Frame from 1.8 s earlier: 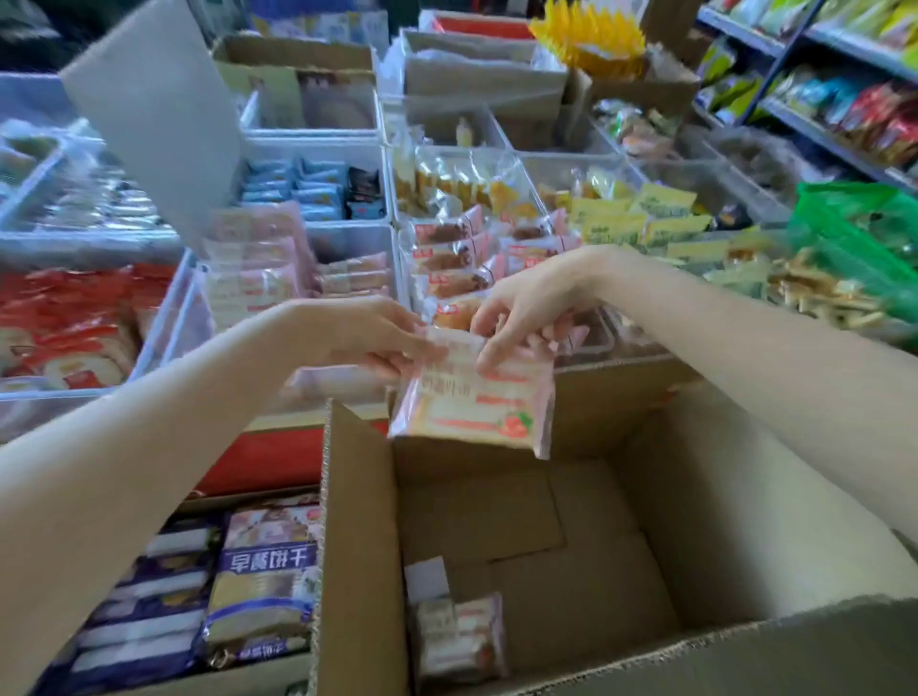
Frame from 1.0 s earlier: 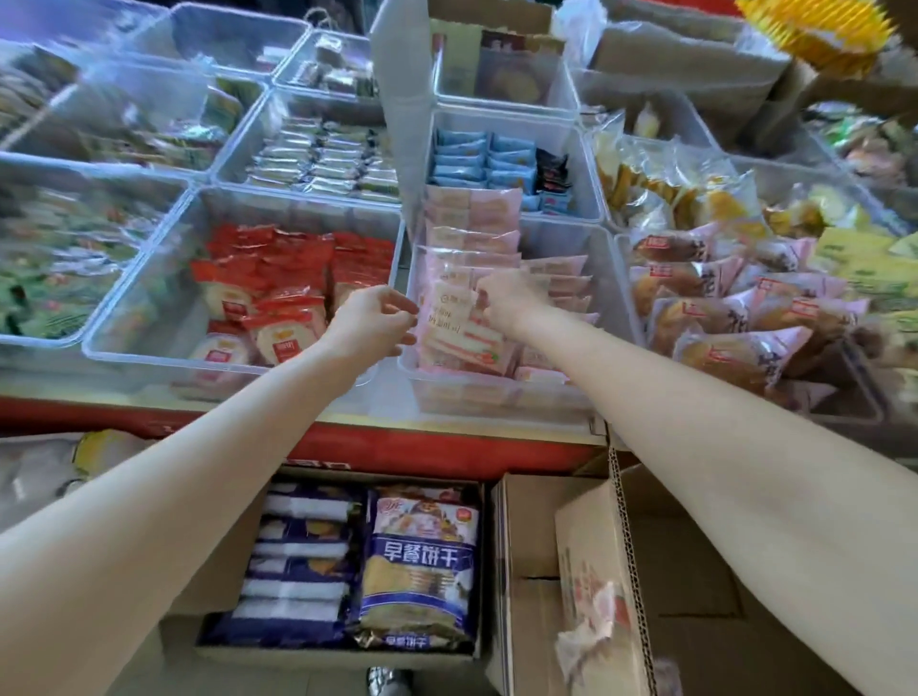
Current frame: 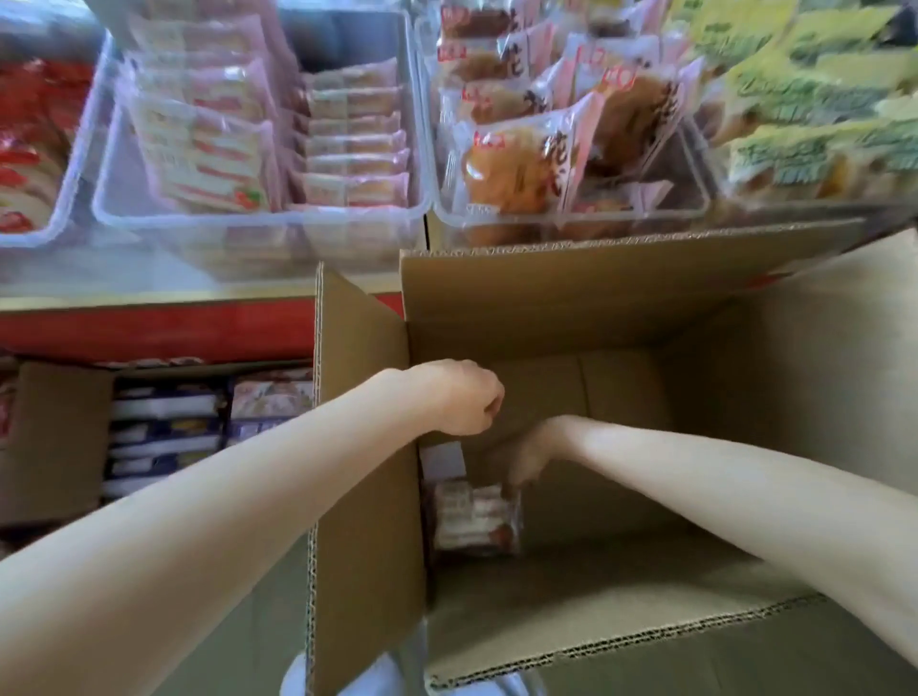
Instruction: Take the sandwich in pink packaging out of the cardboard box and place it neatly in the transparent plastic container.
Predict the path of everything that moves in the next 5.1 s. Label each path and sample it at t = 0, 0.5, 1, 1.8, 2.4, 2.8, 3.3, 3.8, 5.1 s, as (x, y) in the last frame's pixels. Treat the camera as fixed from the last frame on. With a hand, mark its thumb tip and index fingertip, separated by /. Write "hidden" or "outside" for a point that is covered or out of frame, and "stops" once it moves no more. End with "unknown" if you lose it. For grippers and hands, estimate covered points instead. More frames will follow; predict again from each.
pink packaged sandwich: (205, 158) (205, 158) (205, 158) (205, 158) (195, 113) (131, 56) (191, 128) (165, 110) (111, 80)
pink packaged sandwich: (475, 519) (514, 489) (477, 178) (139, 155) (165, 149) (115, 76) (184, 164) (168, 158) (158, 157)
left hand: (491, 409)/(492, 411) (484, 434)/(483, 407) (416, 172)/(422, 135) (87, 120)/(92, 61) (170, 177)/(146, 60) (137, 123)/(87, 35) (184, 195)/(179, 114) (187, 188)/(171, 76) (172, 186)/(165, 55)
right hand: (507, 489)/(493, 472) (522, 475)/(522, 470) (499, 151)/(466, 97) (233, 166)/(210, 62) (266, 159)/(217, 79) (184, 47)/outside (266, 174)/(222, 120) (248, 180)/(210, 49) (205, 192)/(168, 50)

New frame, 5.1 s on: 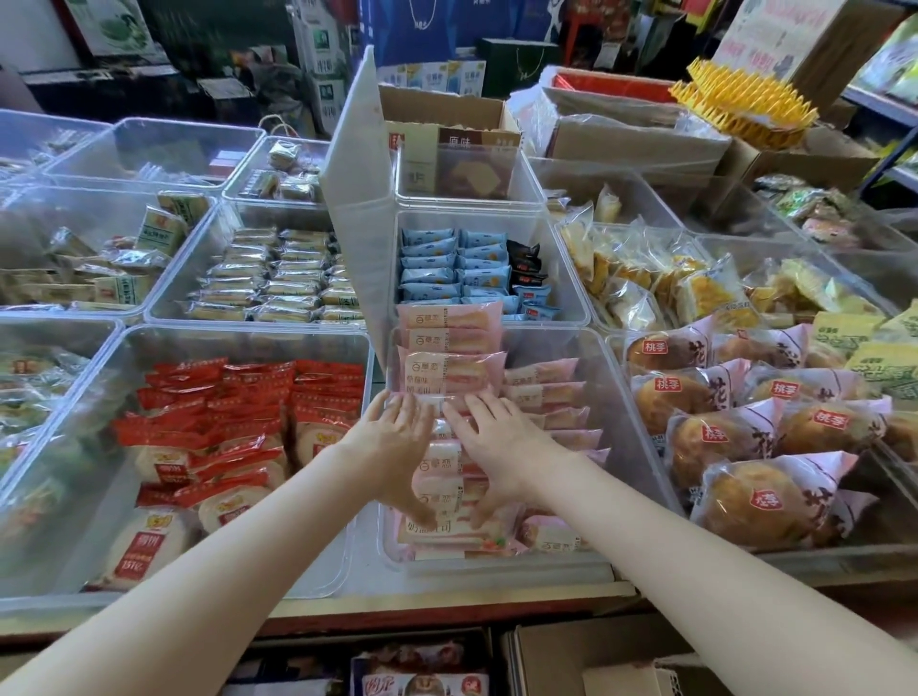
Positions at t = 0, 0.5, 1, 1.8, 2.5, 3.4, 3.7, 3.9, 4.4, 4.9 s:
left hand: (436, 516)/(435, 392) (452, 394)/(431, 332) (443, 393)/(430, 346) (433, 375)/(429, 355) (419, 393)/(425, 374) (444, 372)/(425, 310) (445, 380)/(426, 325) (445, 375)/(431, 324) (407, 382)/(417, 343) (411, 366)/(432, 324)
right hand: (463, 519)/(442, 391) (449, 426)/(477, 336) (431, 420)/(470, 353) (459, 350)/(455, 345) (456, 319)/(435, 323) (454, 327)/(446, 315) (439, 347)/(438, 321) (444, 351)/(456, 320) (492, 357)/(477, 324) (512, 375)/(474, 325)

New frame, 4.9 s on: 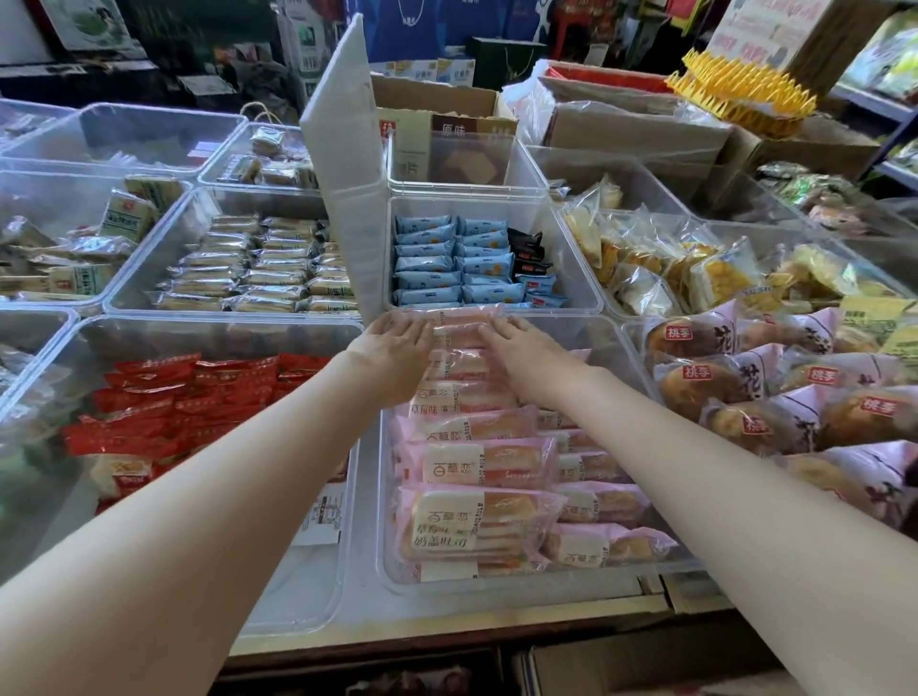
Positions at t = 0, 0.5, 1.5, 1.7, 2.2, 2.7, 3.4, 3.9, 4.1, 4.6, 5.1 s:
left hand: (410, 356)/(432, 310) (407, 361)/(421, 293) (462, 420)/(452, 379) (452, 444)/(443, 406) (449, 411)/(427, 373) (439, 393)/(446, 360) (417, 337)/(423, 334) (427, 380)/(415, 343) (458, 435)/(433, 377) (500, 486)/(454, 393) (490, 525)/(455, 404)
right hand: (524, 365)/(479, 309) (507, 351)/(477, 291) (495, 420)/(482, 401) (502, 436)/(487, 406) (497, 394)/(482, 374) (484, 436)/(462, 354) (484, 403)/(426, 354) (502, 338)/(515, 310) (519, 391)/(538, 370) (498, 398)/(506, 398) (497, 426)/(524, 388)

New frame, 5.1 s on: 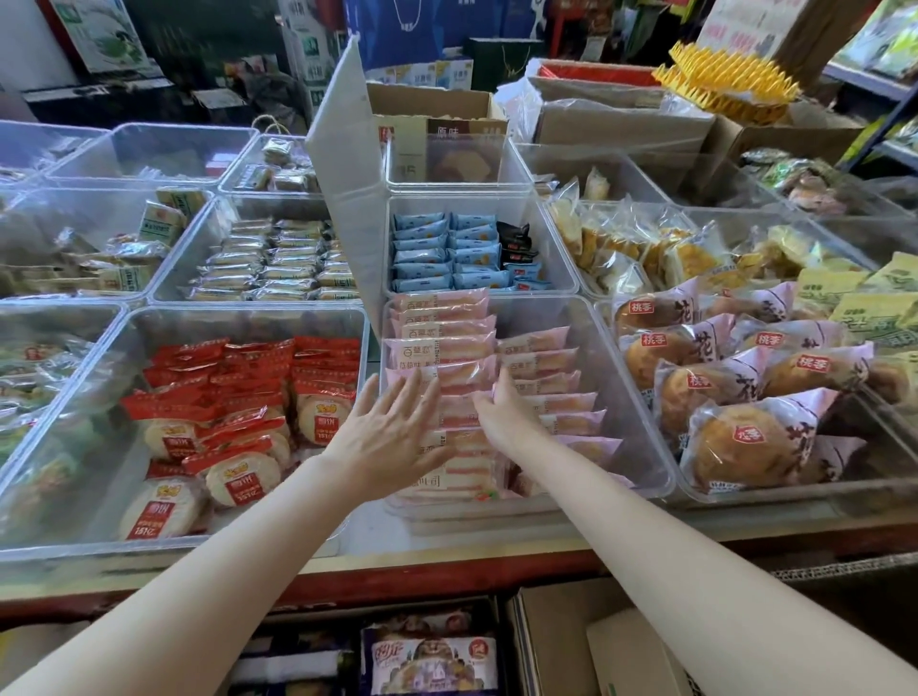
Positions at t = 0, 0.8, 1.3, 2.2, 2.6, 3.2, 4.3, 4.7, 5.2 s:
pink packaged sandwich: (456, 462) (456, 462) (456, 462) (456, 462) (444, 454) (446, 445) (453, 461) stops
left hand: (460, 450)/(440, 368) (448, 346)/(423, 306) (442, 317)/(418, 298) (460, 334)/(453, 306) (430, 486)/(435, 391) (424, 458)/(429, 375) (442, 461)/(427, 338) (444, 457)/(425, 344) (511, 339)/(508, 343)
right hand: (476, 386)/(501, 357) (460, 312)/(483, 287) (460, 297)/(480, 289) (451, 308)/(453, 280) (465, 474)/(445, 381) (481, 434)/(436, 364) (456, 458)/(445, 333) (454, 458)/(441, 340) (560, 353)/(518, 322)

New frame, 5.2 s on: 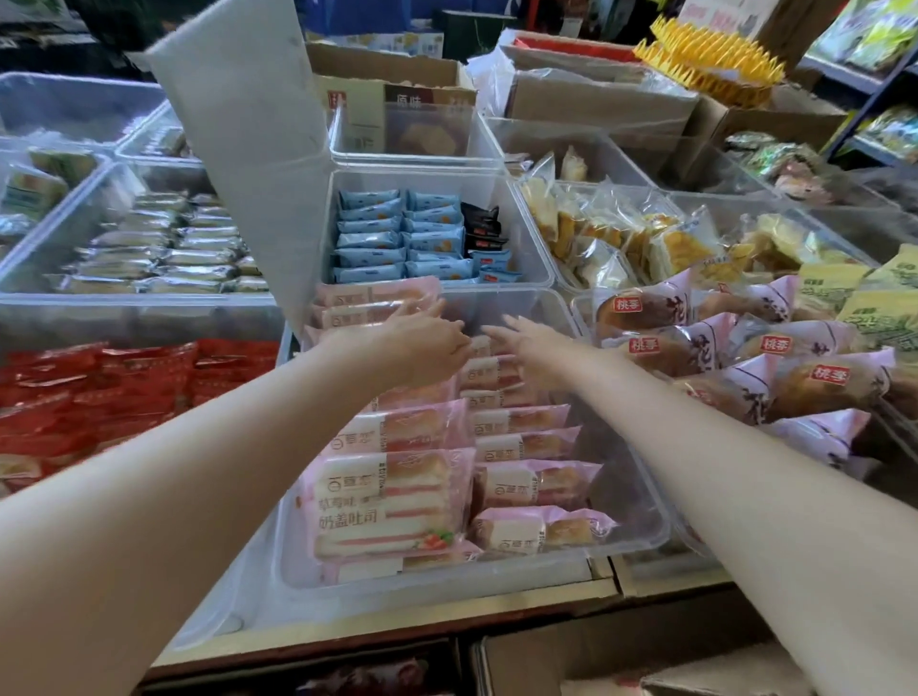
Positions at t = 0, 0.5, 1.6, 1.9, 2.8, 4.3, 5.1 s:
left hand: (470, 344)/(468, 348) (459, 361)/(459, 351) (458, 389)/(464, 359) (464, 353)/(463, 363) (483, 389)/(483, 386) (499, 435)/(502, 425) (501, 445)/(502, 437)
right hand: (532, 359)/(482, 321) (516, 361)/(500, 339) (506, 351)/(496, 348) (550, 328)/(531, 331) (557, 355)/(533, 351) (540, 423)/(524, 412) (560, 448)/(531, 404)

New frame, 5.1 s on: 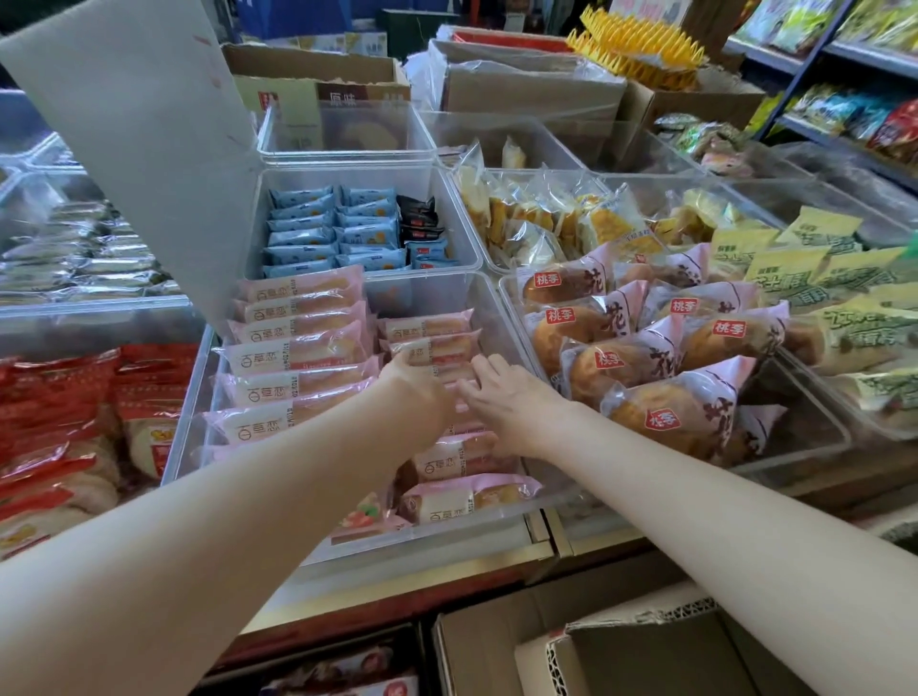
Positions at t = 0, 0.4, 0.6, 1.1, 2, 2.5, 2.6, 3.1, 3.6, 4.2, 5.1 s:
pink packaged sandwich: (280, 418) (280, 418) (280, 418) (280, 418) (280, 418) (280, 418) (280, 418) (280, 418) (280, 418) (261, 417) (245, 417)
pink packaged sandwich: (244, 456) (244, 456) (244, 456) (244, 456) (244, 456) (244, 456) (244, 456) (244, 456) (244, 456) (273, 482) (248, 486)
left hand: (426, 421)/(431, 415) (438, 435)/(438, 437) (419, 501)/(411, 469) (436, 460)/(440, 455) (428, 445)/(427, 430) (416, 384)/(412, 339) (411, 391)/(409, 354) (413, 376)/(412, 344) (379, 350)/(400, 346) (267, 477)/(253, 405) (267, 489)/(241, 377)
right hand: (488, 420)/(460, 381) (497, 423)/(468, 408) (515, 490)/(500, 473) (496, 427)/(482, 427) (488, 411)/(477, 401) (467, 339)/(453, 305) (458, 343)/(450, 312) (449, 346)/(454, 313) (429, 373)/(426, 364) (350, 443)/(341, 400) (324, 443)/(227, 385)

